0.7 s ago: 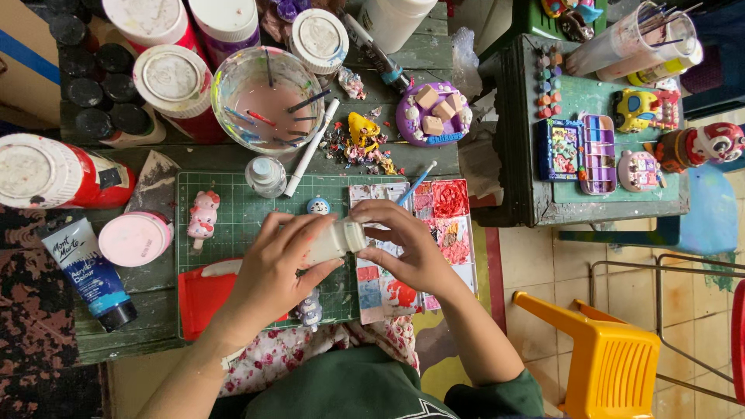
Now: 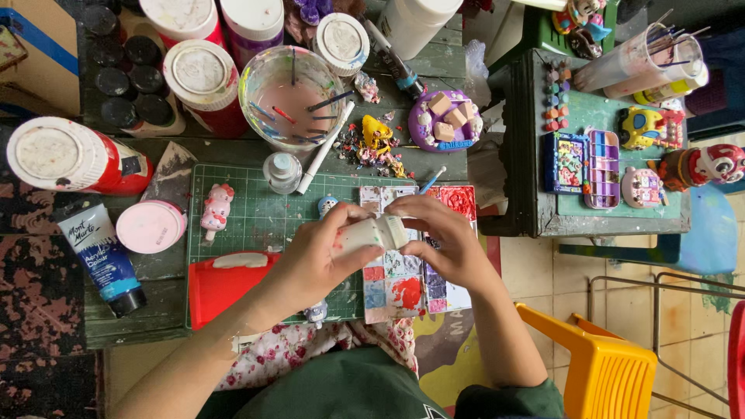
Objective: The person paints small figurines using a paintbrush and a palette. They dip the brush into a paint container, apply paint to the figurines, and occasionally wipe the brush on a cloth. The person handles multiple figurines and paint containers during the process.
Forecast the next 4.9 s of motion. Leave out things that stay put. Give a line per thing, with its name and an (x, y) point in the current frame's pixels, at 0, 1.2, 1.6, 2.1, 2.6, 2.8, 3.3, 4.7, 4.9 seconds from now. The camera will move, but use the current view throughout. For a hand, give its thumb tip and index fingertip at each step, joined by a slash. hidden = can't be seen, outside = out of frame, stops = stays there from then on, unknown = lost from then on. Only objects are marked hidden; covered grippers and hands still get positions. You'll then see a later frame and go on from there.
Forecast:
small white paint bottle: (370, 236) (368, 212) (334, 221) (264, 221) (247, 144) (253, 140) (264, 140) (238, 119) (238, 119)
red paintbrush: (285, 115) (285, 115) (285, 115) (285, 115) hidden hidden hidden (444, 189) (356, 289)
floral cloth: (314, 347) (314, 347) (314, 347) (314, 347) (314, 347) (314, 347) (314, 347) (314, 347) (261, 316)
left hand: (377, 250)/(373, 222) (379, 236)/(360, 201) (354, 242)/(332, 206) (299, 232)/(268, 193) (272, 156)/(242, 121) (275, 152)/(247, 121) (284, 149)/(253, 119) (222, 309)/(210, 303) (239, 308)/(226, 296)
right hand: (400, 252)/(397, 212) (386, 205)/(384, 192) (361, 218)/(369, 201) (355, 161)/(366, 139) (466, 29)/(450, 48) (459, 35)/(457, 45) (335, 90)/(338, 74) (464, 160)/(465, 169) (354, 279)/(359, 277)

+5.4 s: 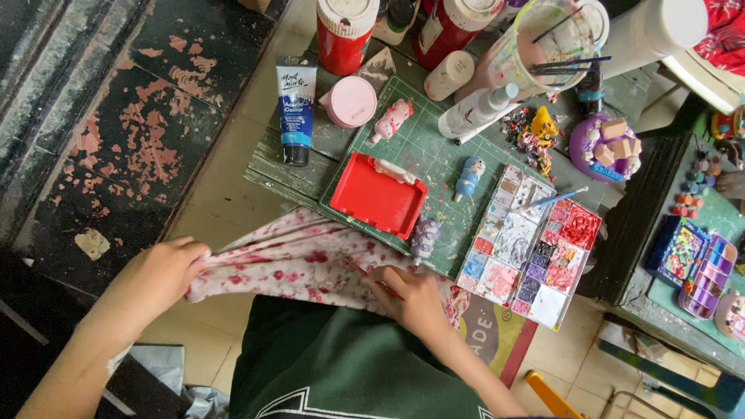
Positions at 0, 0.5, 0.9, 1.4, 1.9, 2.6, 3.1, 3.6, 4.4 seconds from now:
red paintbrush: (383, 286) (398, 291) (560, 362) (491, 306) (492, 308) (510, 294) (516, 328) (511, 350) (503, 369)
floral cloth: (314, 265) (345, 280) (413, 320) stops
purple figurine: (425, 236) (425, 236) (425, 236) (425, 236) (421, 263) (444, 258) (469, 285) (457, 303) (465, 314)
left hand: (204, 263)/(202, 259) (301, 267)/(300, 250) (375, 283)/(375, 250) (378, 289)/(380, 233) (399, 295)/(392, 226) (419, 285)/(426, 214) (432, 304)/(441, 236) (423, 322)/(422, 258) (425, 330)/(426, 274)
right hand: (367, 282)/(379, 280) (383, 280)/(394, 288) (559, 343)/(535, 333) (479, 291)/(485, 290) (480, 289)/(487, 287) (525, 294)/(514, 286) (494, 298)/(490, 289) (461, 315)/(462, 312) (452, 327)/(465, 326)

